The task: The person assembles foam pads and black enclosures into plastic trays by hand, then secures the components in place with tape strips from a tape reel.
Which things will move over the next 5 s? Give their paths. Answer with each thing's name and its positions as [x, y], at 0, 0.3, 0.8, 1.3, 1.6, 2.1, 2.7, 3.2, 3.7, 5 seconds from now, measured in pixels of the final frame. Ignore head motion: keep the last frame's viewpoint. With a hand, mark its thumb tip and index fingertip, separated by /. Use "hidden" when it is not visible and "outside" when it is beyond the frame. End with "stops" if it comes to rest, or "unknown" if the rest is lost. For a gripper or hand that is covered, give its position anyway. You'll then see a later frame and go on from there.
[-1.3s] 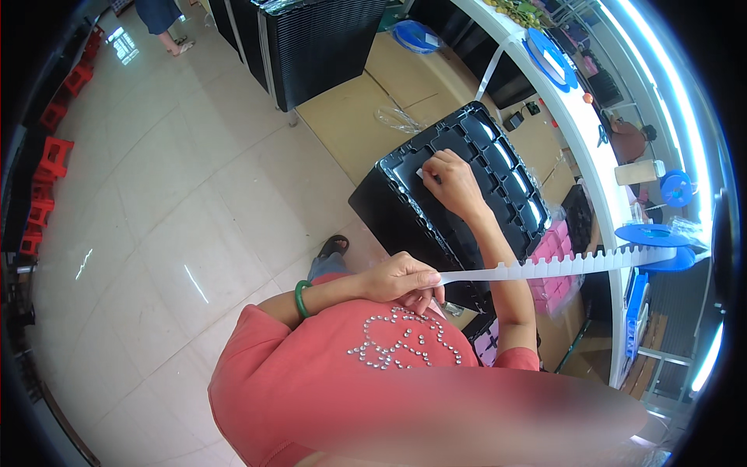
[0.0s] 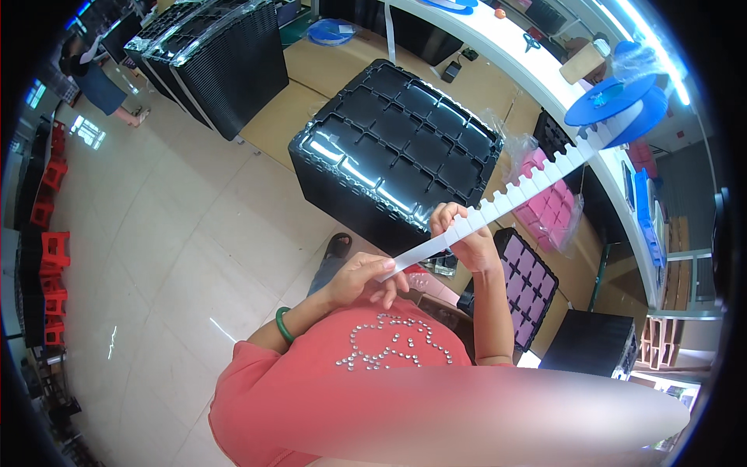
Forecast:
white notched tape strip: [504, 203] [504, 193] [498, 195] [502, 198] [503, 196] [504, 203] [507, 206] [497, 173] [471, 148] [485, 177]
small white tape piece: [452, 235] [454, 210] [480, 145] [478, 148] [476, 148] [485, 161] hidden hidden hidden hidden
small white tape piece: hidden hidden hidden hidden hidden hidden [464, 228] [422, 113] [380, 79] hidden
left hand: [388, 259]/[402, 289] [381, 234]/[393, 266] [390, 224]/[399, 249] [398, 221]/[405, 245] [402, 218]/[409, 244] [405, 231]/[412, 257] [395, 258]/[404, 288] [362, 225]/[378, 251] [352, 179]/[367, 204] [365, 220]/[380, 247]
right hand: [453, 227]/[444, 228] [450, 208]/[440, 210] [487, 141]/[490, 145] [483, 145]/[488, 147] [480, 146]/[482, 146] [494, 167]/[496, 166] [467, 226]/[457, 215] [429, 113]/[431, 115] [385, 76]/[386, 75] [380, 77]/[381, 76]

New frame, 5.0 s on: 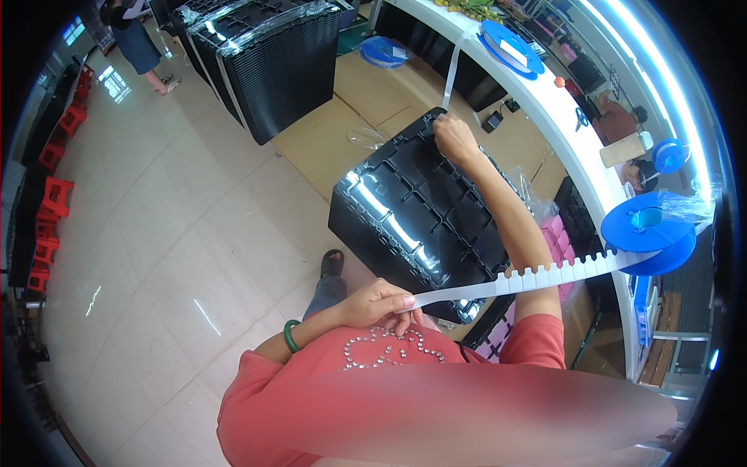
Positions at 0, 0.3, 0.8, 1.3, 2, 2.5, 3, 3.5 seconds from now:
white notched tape strip: [528, 280] [535, 287] [551, 340] [535, 343] [524, 335] [520, 324] [532, 317] [553, 330]
pink foam pad sheet: [557, 243] [557, 243] [557, 243] [557, 243] [560, 284] [557, 272] [561, 267] [538, 237]
left hand: [412, 298]/[418, 322] [422, 303]/[427, 327] [468, 390]/[456, 403] [459, 378]/[459, 379] [453, 375]/[454, 377] [446, 374]/[446, 374] [467, 362]/[467, 363] [493, 248]/[514, 230]
right hand: [440, 131]/[441, 130] [470, 159]/[469, 161] [491, 374]/[490, 371] [538, 274]/[538, 271] [542, 281]/[542, 280] [543, 273]/[542, 271] [566, 256]/[569, 253] [497, 255]/[508, 244]

